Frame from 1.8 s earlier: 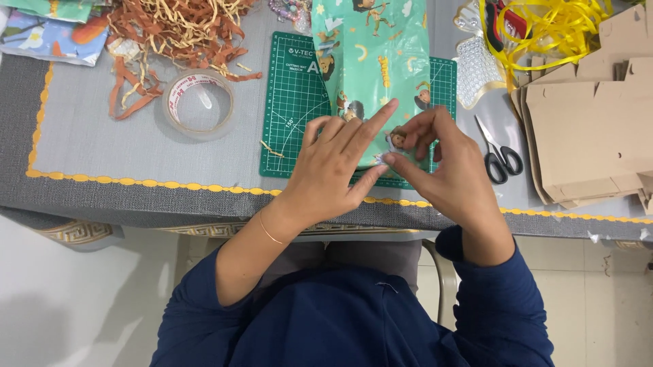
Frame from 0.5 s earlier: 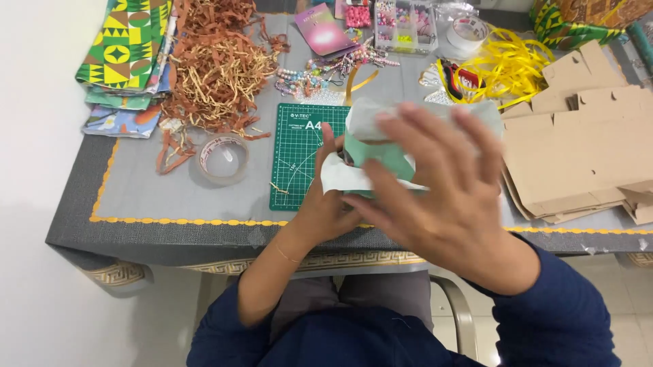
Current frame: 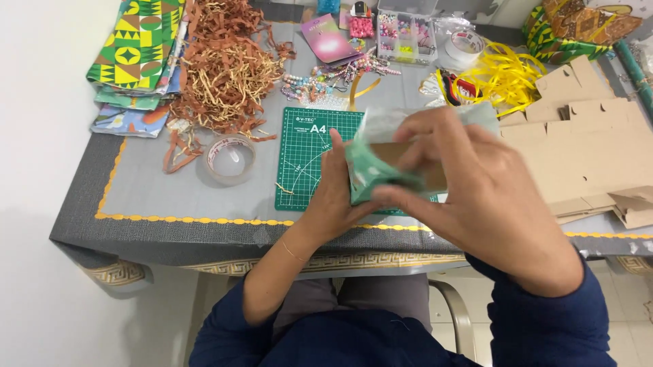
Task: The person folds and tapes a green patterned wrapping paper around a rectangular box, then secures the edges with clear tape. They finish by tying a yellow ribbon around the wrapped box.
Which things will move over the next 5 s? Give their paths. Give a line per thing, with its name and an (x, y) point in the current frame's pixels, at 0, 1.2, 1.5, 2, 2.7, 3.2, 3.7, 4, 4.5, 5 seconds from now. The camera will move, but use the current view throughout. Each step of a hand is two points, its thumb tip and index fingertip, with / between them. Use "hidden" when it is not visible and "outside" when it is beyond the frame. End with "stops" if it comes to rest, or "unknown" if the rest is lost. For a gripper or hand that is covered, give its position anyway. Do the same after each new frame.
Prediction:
left hand: (386, 199)/(333, 139) (391, 195)/(401, 159) (399, 174)/(405, 149) (386, 176)/(411, 166) (399, 183)/(402, 171) (388, 180)/(401, 176) (386, 175)/(403, 174) (385, 186)/(400, 180) (385, 182)/(387, 150) (370, 182)/(372, 177)
right hand: (376, 197)/(407, 137) (417, 202)/(415, 186) (423, 180)/(422, 171) (424, 146)/(405, 95) (412, 155)/(388, 137) (421, 135)/(406, 117) (429, 128)/(401, 110) (433, 119)/(399, 126) (421, 136)/(412, 112) (410, 114)/(391, 96)

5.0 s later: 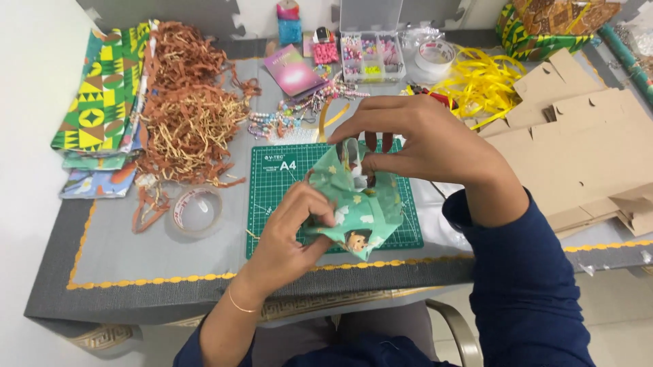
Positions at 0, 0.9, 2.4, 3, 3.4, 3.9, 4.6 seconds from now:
left hand: (332, 230)/(329, 229) (347, 269)/(352, 277) (303, 226)/(296, 183) (344, 240)/(345, 217) (364, 268)/(376, 214) (371, 261)/(385, 240) (374, 262)/(376, 259)
right hand: (360, 159)/(333, 146) (373, 142)/(378, 144) (387, 130)/(382, 138) (373, 166)/(372, 149) (424, 173)/(383, 181) (399, 223)/(396, 199) (392, 251)/(362, 223)

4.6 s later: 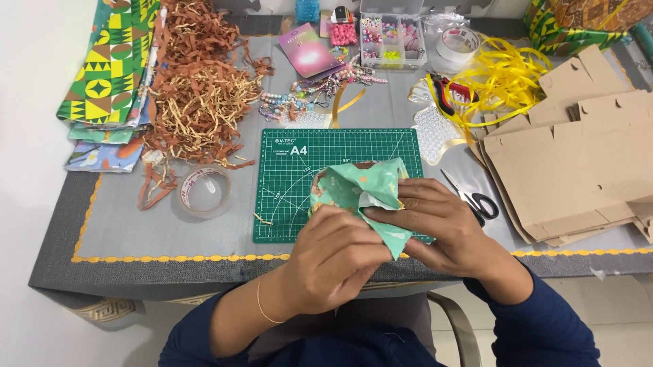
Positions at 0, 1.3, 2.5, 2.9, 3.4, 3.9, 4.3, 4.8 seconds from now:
box wrapped in green cartoon paper: (362, 199) (376, 236) (383, 255) (379, 234) (380, 239) (367, 258) (366, 271) (348, 198)
left hand: (385, 255)/(387, 252) (377, 226)/(397, 213) (365, 303)/(383, 224) (377, 267)/(357, 259) (369, 253)/(370, 219) (389, 341)/(395, 312) (373, 354)/(378, 358) (356, 248)/(358, 223)
right hand: (402, 244)/(372, 213) (396, 284)/(396, 292) (431, 332)/(424, 323) (392, 242)/(412, 247) (389, 219)/(398, 216) (406, 311)/(408, 323) (394, 349)/(391, 360) (357, 240)/(358, 248)

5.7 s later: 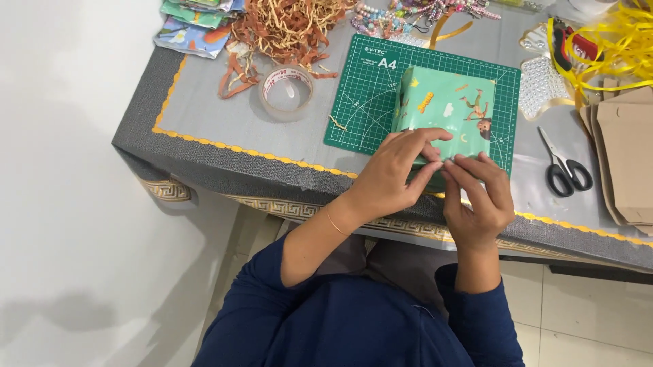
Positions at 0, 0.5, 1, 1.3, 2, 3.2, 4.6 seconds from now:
box wrapped in green cartoon paper: (445, 117) (455, 119) (474, 132) (465, 150) stops
roll of clear tape: (287, 91) (287, 91) (292, 99) (335, 158) (400, 242) (401, 273) (386, 248)
left hand: (439, 166)/(452, 136) (412, 158)/(434, 135) (303, 125)/(301, 118) (341, 197)/(333, 185) (381, 275)/(382, 264) (389, 291)/(389, 281) (401, 288)/(390, 273)
right hand: (443, 165)/(445, 165) (457, 157)/(446, 158) (443, 179)/(472, 158) (431, 199)/(463, 179) (397, 294)/(407, 252) (412, 276)/(402, 272) (407, 274)/(409, 264)

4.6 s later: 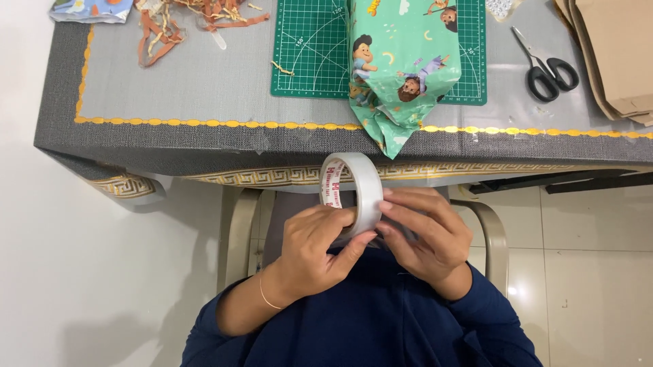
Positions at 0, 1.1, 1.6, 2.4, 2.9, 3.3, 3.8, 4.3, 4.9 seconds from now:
roll of clear tape: (351, 194) (353, 193) (356, 190) (353, 188) (359, 184) (352, 184) (359, 188) (358, 185) (371, 180)
left hand: (377, 234)/(363, 221) (381, 231)/(370, 221) (382, 224)/(377, 217) (371, 208)/(387, 202) (379, 208)/(387, 207) (371, 203)/(386, 195) (385, 216)/(388, 202) (382, 220)/(381, 208) (403, 215)/(392, 203)
right hand: (379, 218)/(380, 206) (388, 218)/(393, 208) (396, 212)/(403, 204) (402, 195)/(406, 191) (420, 189)/(410, 194) (401, 188)/(403, 181) (419, 202)/(409, 205) (404, 200)/(413, 195) (417, 192)/(442, 183)

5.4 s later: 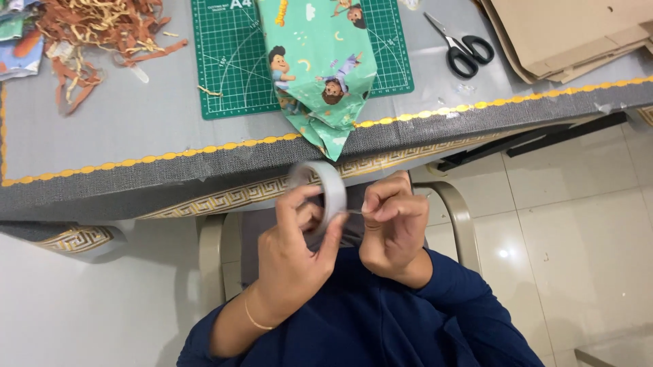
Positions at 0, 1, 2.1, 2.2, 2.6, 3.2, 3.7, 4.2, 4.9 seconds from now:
box wrapped in green cartoon paper: (318, 57) (318, 57) (318, 57) (318, 57) (318, 57) (318, 57) (318, 57) (311, 37) outside
roll of clear tape: (317, 200) (309, 216) (305, 217) (306, 216) (305, 217) (195, 112) (153, 60) stops
black-handled scissors: (460, 48) (461, 46) (371, 187) (366, 189) (363, 187) (457, 58) stops
left hand: (343, 217)/(315, 193) (308, 212)/(312, 186) (305, 218)/(313, 189) (310, 220)/(317, 189) (311, 221)/(317, 189) (238, 135)/(209, 93) (253, 77)/(213, 15) (305, 96)/(307, 34) (320, 60)/outside
right hand: (371, 203)/(382, 216) (467, 62)/(484, 49) (394, 196)/(364, 175) (389, 199)/(359, 179) (383, 198)/(360, 182) (453, 80)/(475, 60) (351, 151)/(361, 131) (335, 110)/(342, 112) (321, 49)/(325, 37)

